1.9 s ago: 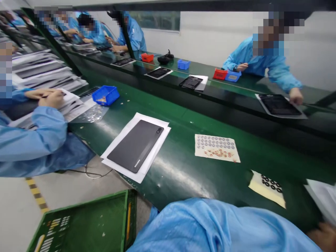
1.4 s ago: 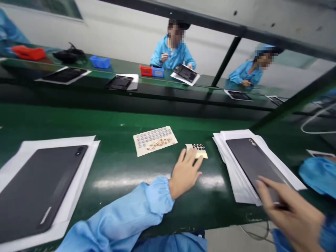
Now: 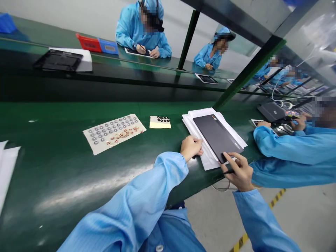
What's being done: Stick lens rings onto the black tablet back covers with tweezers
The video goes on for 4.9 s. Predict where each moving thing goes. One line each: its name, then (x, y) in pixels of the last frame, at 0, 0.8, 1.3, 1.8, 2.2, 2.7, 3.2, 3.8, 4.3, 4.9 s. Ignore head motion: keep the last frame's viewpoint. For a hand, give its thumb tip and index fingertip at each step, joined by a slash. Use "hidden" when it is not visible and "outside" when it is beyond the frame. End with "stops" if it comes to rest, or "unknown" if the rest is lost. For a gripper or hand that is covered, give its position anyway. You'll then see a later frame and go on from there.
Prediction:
black tablet back cover: (217, 137) (216, 132) (128, 224) (131, 219) stops
white foam sheet: (217, 134) (216, 129) (136, 211) (137, 208) stops
yellow sheet of black lens rings: (160, 122) (160, 122) (160, 122) (160, 122) (160, 122) (160, 122) (160, 122) (160, 122) (163, 137) (166, 138)
black tweezers: (227, 166) (221, 160) (163, 171) (155, 172) (154, 166) (153, 165) (156, 165) (164, 132) (174, 135) (178, 134)
right hand: (223, 163)/(224, 154) (221, 161)/(223, 153) (169, 171)/(163, 167) (156, 171)/(158, 170) (155, 167)/(156, 165) (158, 166)/(157, 165) (160, 168)/(157, 163) (171, 130)/(169, 130) (169, 137)/(167, 135) (172, 130)/(171, 128)

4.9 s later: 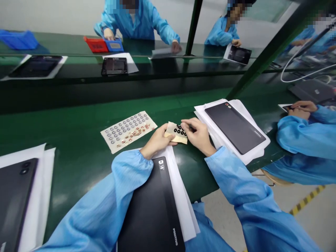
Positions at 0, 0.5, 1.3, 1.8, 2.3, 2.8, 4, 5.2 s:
black tweezers: (189, 128) (183, 129) (168, 184) (151, 155) (115, 134) (118, 132) (170, 174) (166, 168)
left hand: (177, 135)/(177, 128) (175, 135)/(176, 128) (148, 175)/(149, 161) (107, 141)/(114, 134) (110, 141)/(117, 139) (112, 140)/(118, 137) (140, 154)/(140, 151) (136, 152)/(136, 151)
right hand: (183, 124)/(181, 122) (180, 126)/(178, 124) (169, 173)/(160, 170) (138, 158)/(139, 162) (118, 140)/(123, 136) (119, 138)/(124, 135) (175, 167)/(162, 164) (164, 167)/(157, 159)

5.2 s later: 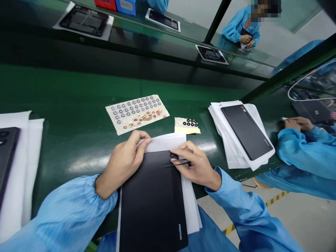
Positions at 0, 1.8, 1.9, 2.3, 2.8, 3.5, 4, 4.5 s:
black tweezers: (180, 163) (190, 153) (190, 150) (154, 124) (115, 115) (179, 172) (182, 171) (182, 168)
left hand: (148, 141)/(148, 140) (154, 161)/(156, 156) (155, 159)/(157, 156) (113, 115)/(118, 111) (116, 120)/(119, 119) (136, 133)/(138, 129) (151, 149)/(152, 149) (151, 149)/(152, 149)
right hand: (176, 161)/(171, 151) (182, 152)/(180, 152) (182, 151)/(181, 150) (148, 126)/(151, 129) (117, 123)/(124, 119) (183, 164)/(174, 157) (180, 163)/(174, 157) (177, 162)/(170, 153)

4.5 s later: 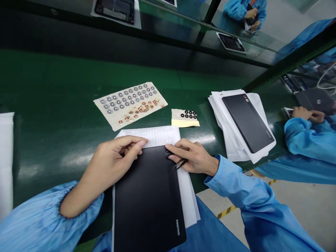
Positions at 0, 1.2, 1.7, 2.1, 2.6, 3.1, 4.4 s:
black tablet back cover: (149, 198) (149, 209) (149, 214) (144, 229) (50, 238) hidden hidden
white foam sheet: (153, 189) (155, 196) (155, 198) (154, 200) (89, 183) outside outside
black tweezers: (180, 164) (194, 143) (191, 148) (193, 148) (197, 148) (188, 156) (174, 142)
left hand: (144, 145)/(146, 144) (136, 138)/(136, 138) (137, 139)/(137, 137) (134, 157)/(131, 145) unknown
right hand: (174, 158)/(167, 149) (176, 149)/(177, 153) (172, 158)/(172, 158) (176, 160)/(172, 152) (185, 153)/(180, 155) (186, 157)/(181, 151) (179, 145)/(176, 141)

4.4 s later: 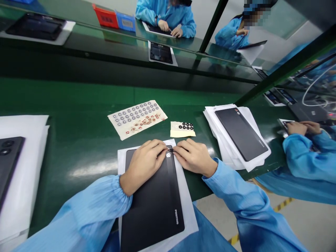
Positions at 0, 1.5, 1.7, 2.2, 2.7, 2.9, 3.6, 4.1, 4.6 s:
cream sheet of lens rings: (138, 119) (138, 119) (138, 119) (138, 119) (138, 119) (136, 119) (121, 125) stops
black tweezers: (172, 150) (188, 134) (189, 134) (176, 168) (170, 175) (175, 152) (149, 116) (177, 147) (172, 160)
left hand: (167, 150)/(169, 150) (184, 134)/(181, 131) (185, 137)/(183, 134) (164, 136)/(161, 132) (118, 127)/(122, 119) (118, 124)/(125, 121) (135, 127)/(146, 121) (144, 139)/(147, 131) (152, 146)/(152, 142)
right hand: (177, 153)/(175, 149) (185, 137)/(182, 133) (185, 132)/(183, 132) (178, 159)/(172, 158) (175, 163)/(168, 157) (172, 150)/(167, 153) (146, 123)/(152, 123) (174, 145)/(170, 144) (175, 155)/(169, 152)

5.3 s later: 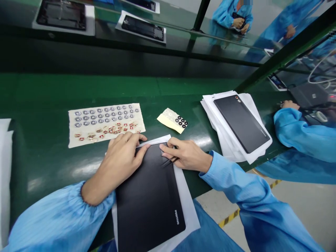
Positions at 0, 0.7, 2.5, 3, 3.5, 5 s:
black tablet back cover: (149, 198) (149, 200) hidden hidden hidden outside
black tablet back cover: (241, 123) (241, 123) (241, 123) (243, 121) (249, 119) hidden
white foam sheet: (153, 197) (153, 196) hidden hidden hidden outside
black tweezers: (170, 161) (184, 142) (242, 163) (247, 165) (255, 162) (192, 165)
right hand: (166, 155)/(161, 147) (169, 143)/(174, 152) (228, 157)/(224, 152) (248, 157)/(246, 150) (258, 154)/(258, 143) (191, 169)/(188, 160)

